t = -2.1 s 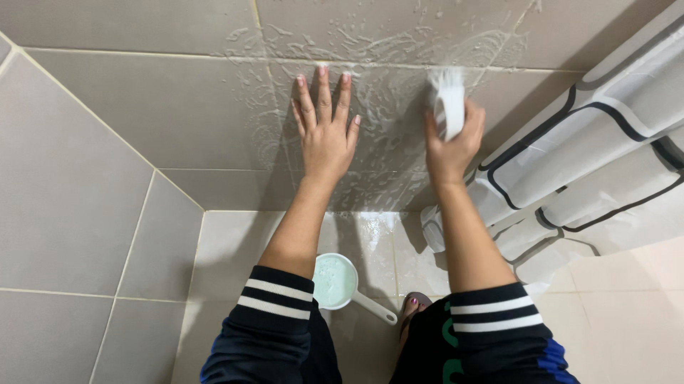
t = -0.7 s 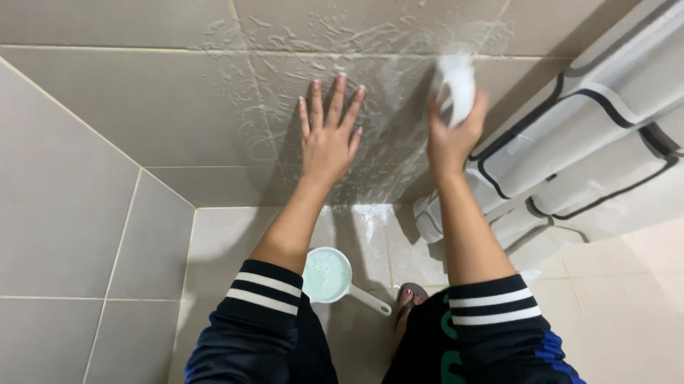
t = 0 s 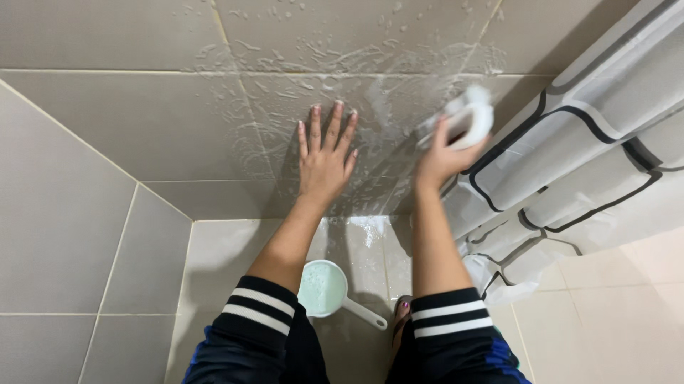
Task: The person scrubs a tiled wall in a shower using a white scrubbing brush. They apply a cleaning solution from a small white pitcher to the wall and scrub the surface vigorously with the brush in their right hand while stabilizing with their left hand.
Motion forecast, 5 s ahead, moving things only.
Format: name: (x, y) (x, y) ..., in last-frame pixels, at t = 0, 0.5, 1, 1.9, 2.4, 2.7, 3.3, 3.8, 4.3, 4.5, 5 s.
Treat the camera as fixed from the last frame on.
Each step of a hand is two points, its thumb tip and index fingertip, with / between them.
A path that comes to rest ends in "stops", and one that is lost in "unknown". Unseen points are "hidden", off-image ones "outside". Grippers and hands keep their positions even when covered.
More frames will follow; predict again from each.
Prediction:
white scrubbing brush: (462, 118) (443, 137) (431, 127) (419, 161) (417, 171) (413, 163) (411, 183) (394, 197) (331, 294) (324, 293) (344, 299)
small white pitcher with long handle: (322, 288) (322, 288) (322, 288) (322, 288) (322, 288) (322, 288) (322, 288) (322, 288) (322, 288) (326, 286) (343, 290)
left hand: (355, 152)/(358, 117) (348, 157)/(354, 121) (344, 161)/(348, 125) (344, 162)/(349, 126) (347, 162)/(351, 128) (358, 167)/(370, 136) (349, 167)/(364, 138) (345, 170)/(361, 139) (328, 176)/(334, 142) (314, 180)/(316, 144) (302, 182)/(305, 149)
right hand: (440, 116)/(478, 121) (425, 135)/(460, 141) (400, 127)/(438, 130) (405, 154)/(437, 163) (408, 162)/(433, 174) (403, 155)/(432, 164) (414, 170)/(423, 184) (392, 183)/(412, 196) (314, 291)/(326, 276) (308, 295)/(325, 282) (336, 286)/(344, 281)

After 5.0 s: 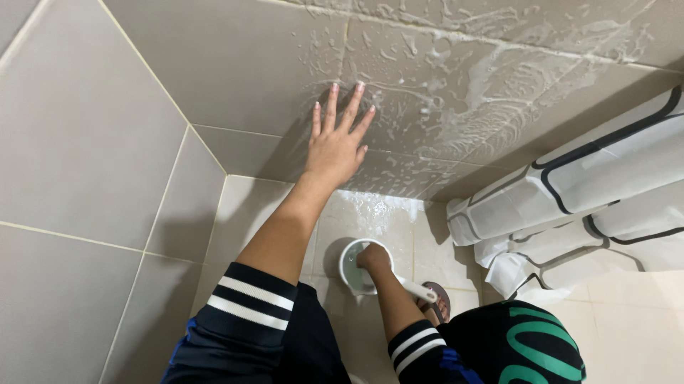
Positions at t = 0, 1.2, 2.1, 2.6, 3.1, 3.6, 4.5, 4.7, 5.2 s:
white scrubbing brush: (366, 275) (455, 135) (468, 90) (531, 90) (559, 94) (576, 88) (524, 113) (566, 75) (592, 53)
small white pitcher with long handle: (367, 267) (392, 264) stops
left hand: (364, 148)/(374, 112) (404, 158)/(423, 122) (408, 130)/(414, 79) stops
right hand: (360, 261)/(368, 258) (446, 158)/(450, 160) (493, 92)/(493, 87) (519, 107)/(548, 93) (539, 100)/(584, 99) (549, 93)/(587, 90) (509, 128)/(538, 121) (544, 83)/(575, 76) (546, 56)/(585, 52)

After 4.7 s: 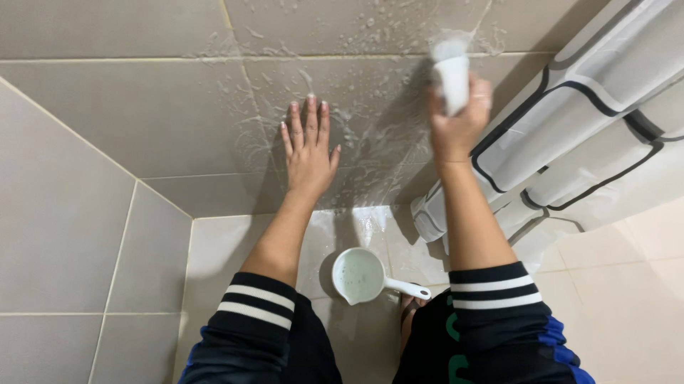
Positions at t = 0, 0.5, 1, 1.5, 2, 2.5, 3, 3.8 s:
white scrubbing brush: (452, 76) (466, 54) (427, 81) (428, 91) (424, 105) (422, 110) (448, 105) (452, 87)
right hand: (435, 86)/(460, 75) (429, 64)/(462, 54) (412, 94)/(440, 85) (420, 100)/(440, 93) (416, 114)/(435, 106) (411, 122)/(434, 109) (429, 115)/(456, 108) (427, 95)/(454, 93)

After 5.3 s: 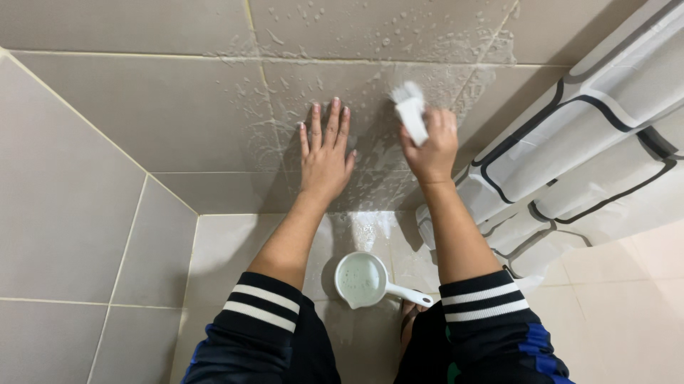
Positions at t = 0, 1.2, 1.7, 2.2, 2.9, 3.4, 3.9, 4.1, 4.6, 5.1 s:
white scrubbing brush: (410, 112) (374, 102) (341, 89) (362, 93) (356, 43) (307, 55) (284, 69) (324, 70) (281, 55) (226, 44)
left hand: (353, 155)/(349, 110) (387, 150)/(359, 106) (344, 124)/(321, 90) (360, 118)/(345, 97) (363, 75)/(338, 55) (321, 76)/(295, 70) (301, 91)/(272, 83) (325, 99)/(304, 79) (294, 77)/(270, 74) (253, 60)/(216, 61)
right hand: (403, 125)/(424, 114) (358, 117)/(381, 105) (406, 113)/(441, 73) (380, 129)/(431, 80) (376, 130)/(430, 82) (356, 117)/(408, 77) (358, 112)/(402, 75) stops

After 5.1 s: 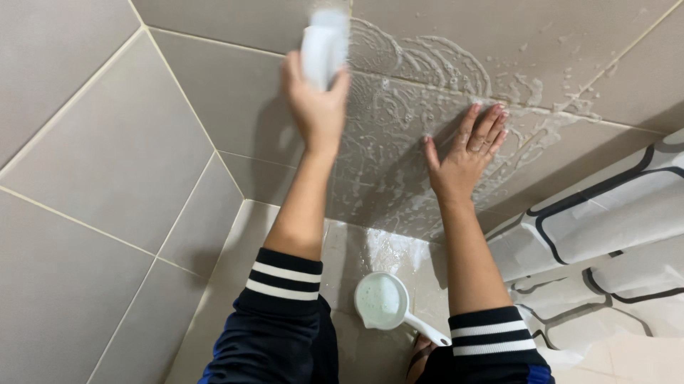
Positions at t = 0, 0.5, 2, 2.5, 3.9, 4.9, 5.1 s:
white scrubbing brush: (324, 49) (313, 79) (354, 118) (335, 119) (333, 163) (326, 185) (351, 203)
left hand: (342, 67)/(311, 62) (334, 94)/(289, 87) (371, 119)/(341, 123) (348, 122)/(320, 127) (342, 155)/(326, 164) (329, 172)/(320, 187) (354, 188)/(347, 204)
right hand: (423, 135)/(476, 108) (428, 140)/(476, 108) (430, 143)/(474, 111) stops

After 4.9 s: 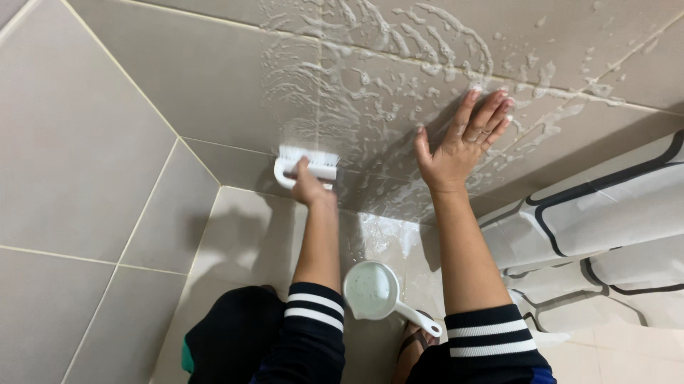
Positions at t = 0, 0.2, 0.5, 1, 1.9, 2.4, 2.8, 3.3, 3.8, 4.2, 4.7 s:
white scrubbing brush: (306, 167) (335, 185) (313, 169) (379, 88) (440, 116) (495, 102) (494, 114) (526, 104) (541, 105) (552, 101) (556, 106)
left hand: (308, 153)/(300, 169) (337, 168)/(331, 185) (313, 154)/(304, 176) (403, 95)/(366, 92) (408, 148)/(405, 99) (408, 145)/(405, 99) (416, 143)/(420, 100) (416, 142)/(418, 97) (414, 142)/(416, 97) (411, 142)/(411, 97) (409, 142)/(410, 98)
right hand: (418, 126)/(473, 90) (416, 124)/(471, 90) (419, 124)/(473, 90) (404, 148)/(420, 105) (424, 131)/(455, 113) (473, 114)/(514, 103) (469, 126)/(509, 116) (493, 115)/(561, 101) (504, 113)/(563, 103) (516, 107)/(573, 101) (516, 113)/(571, 108)

